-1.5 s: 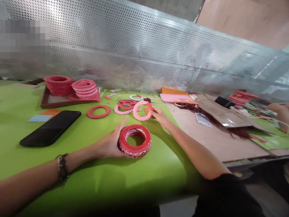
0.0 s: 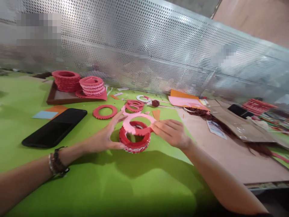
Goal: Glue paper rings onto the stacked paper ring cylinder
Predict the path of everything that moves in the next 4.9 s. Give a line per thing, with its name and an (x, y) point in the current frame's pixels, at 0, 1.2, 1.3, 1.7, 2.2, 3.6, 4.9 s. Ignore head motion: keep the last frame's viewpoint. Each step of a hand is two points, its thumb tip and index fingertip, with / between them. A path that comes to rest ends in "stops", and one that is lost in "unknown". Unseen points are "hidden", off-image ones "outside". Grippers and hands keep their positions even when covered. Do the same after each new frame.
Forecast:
pink and red serrated paper ring: (139, 124) (135, 130) (135, 130) (136, 107) (135, 103) (137, 116) (136, 132)
left hand: (129, 148)/(127, 112) (130, 144)/(129, 118) (129, 143)/(128, 118) (124, 103)/(116, 102) unknown
right hand: (153, 128)/(148, 131) (146, 143)/(143, 135) (146, 143)/(144, 135) (158, 104)/(149, 102) (142, 93)/(142, 91) (143, 105)/(143, 103) (144, 124)/(150, 127)

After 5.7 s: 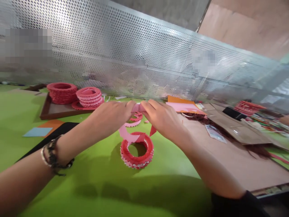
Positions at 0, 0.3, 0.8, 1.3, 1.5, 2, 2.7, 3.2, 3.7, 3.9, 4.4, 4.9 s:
pink and red serrated paper ring: (137, 124) (135, 115) (139, 116) (142, 117) (142, 112) (142, 123) (141, 122) (141, 121) (139, 119) (138, 116) (140, 113) (141, 116)
left hand: (128, 111)/(126, 114) (133, 108)/(132, 94) (138, 124)/(134, 125) (128, 112)/(134, 120) (128, 103)/(131, 115) (128, 125)/(142, 123) (138, 135)/(142, 136) (137, 130)/(140, 136) (141, 124)/(139, 129) (139, 118)/(140, 112) (132, 106)/(145, 98) (137, 114)/(147, 106)
right hand: (148, 110)/(144, 114) (145, 105)/(143, 104) (146, 102)/(142, 100) (160, 135)/(141, 102) (149, 116)/(140, 105) (159, 131)/(147, 131) (153, 135)/(146, 130) (155, 124)/(148, 127) (150, 118)/(146, 127) (145, 114)/(144, 121) (148, 111)/(140, 106) (153, 115)/(139, 113)

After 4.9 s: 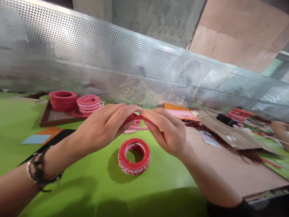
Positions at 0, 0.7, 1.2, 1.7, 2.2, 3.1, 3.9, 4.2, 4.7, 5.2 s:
pink and red serrated paper ring: (138, 121) (139, 123) (139, 126) (137, 133) (138, 134) (140, 132) (141, 137) (142, 136) (142, 133) (143, 128)
left hand: (135, 120)/(144, 113) (133, 124)/(152, 110) (136, 123)/(145, 112) (135, 120)/(144, 101) (129, 131)/(136, 129) (129, 134)/(137, 134) (129, 129)/(135, 135) (128, 133)/(136, 138) (130, 131)/(132, 139) (130, 126)/(135, 129)
right hand: (148, 121)/(136, 119) (149, 122)/(136, 122) (147, 122)/(138, 120) (143, 122)/(142, 110) (140, 115)/(141, 111) (142, 134)/(143, 139) (140, 142)/(142, 146) (140, 143)/(142, 146) (141, 138)/(143, 143) (141, 130)/(145, 138)

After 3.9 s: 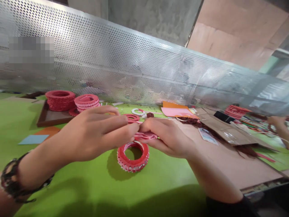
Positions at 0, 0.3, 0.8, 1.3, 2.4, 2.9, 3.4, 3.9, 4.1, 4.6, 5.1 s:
pink and red serrated paper ring: (139, 134) (139, 133) (139, 130) (140, 125) (139, 130) (136, 126) (135, 131) (133, 129) (132, 125) (132, 129) (127, 122)
left hand: (126, 126)/(132, 132) (125, 130)/(134, 135) (127, 128)/(130, 136) (127, 123)/(133, 127) (131, 123)/(139, 125) (131, 117)/(132, 118) (130, 120)/(131, 123) (129, 115)/(130, 119) (122, 109)/(122, 117) (121, 115)/(123, 120) (115, 105)/(115, 110)
right hand: (137, 139)/(140, 143) (138, 140)/(140, 143) (138, 135)/(141, 140) (139, 127)/(143, 135) (137, 130)/(145, 136) (139, 119)/(146, 125) (133, 125)/(137, 127) (135, 113)/(136, 116) (136, 116)/(135, 110) (138, 116)/(131, 113) (130, 153)/(126, 134)

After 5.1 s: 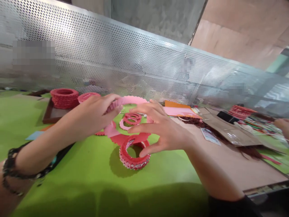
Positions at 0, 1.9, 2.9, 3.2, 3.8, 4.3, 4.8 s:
pink and red serrated paper ring: (129, 121) (142, 130) (141, 126) (141, 125) (137, 122) (137, 120) (139, 117)
left hand: (118, 104)/(118, 108) (132, 137)/(148, 139) (135, 137)/(143, 141) (135, 138)/(140, 143) (135, 126)/(139, 132) (138, 112)/(138, 105) (135, 113)/(139, 107)
right hand: (133, 150)/(128, 132) (153, 138)/(143, 135) (154, 132)/(143, 135) (155, 128)/(143, 134) (144, 125)/(137, 124) (143, 113)/(140, 108) (147, 112)/(140, 109)

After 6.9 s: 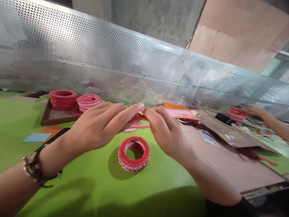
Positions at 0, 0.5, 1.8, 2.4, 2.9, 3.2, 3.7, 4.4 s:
pink and red serrated paper ring: (139, 121) (139, 120) (139, 123) (135, 125) (134, 128) (141, 135) (137, 147) (135, 148)
left hand: (131, 116)/(142, 107) (135, 120)/(144, 110) (134, 117)/(138, 114) (136, 114)/(130, 113) (133, 116)/(127, 118) (138, 148)/(137, 114) (123, 159)/(129, 135) (121, 154)/(128, 137)
right hand: (154, 117)/(140, 118) (153, 119)/(140, 117) (147, 120)/(135, 109) (145, 116)/(138, 107) (142, 117)/(135, 111) (145, 123)/(142, 122) (142, 135)/(139, 136) (140, 136)/(138, 139)

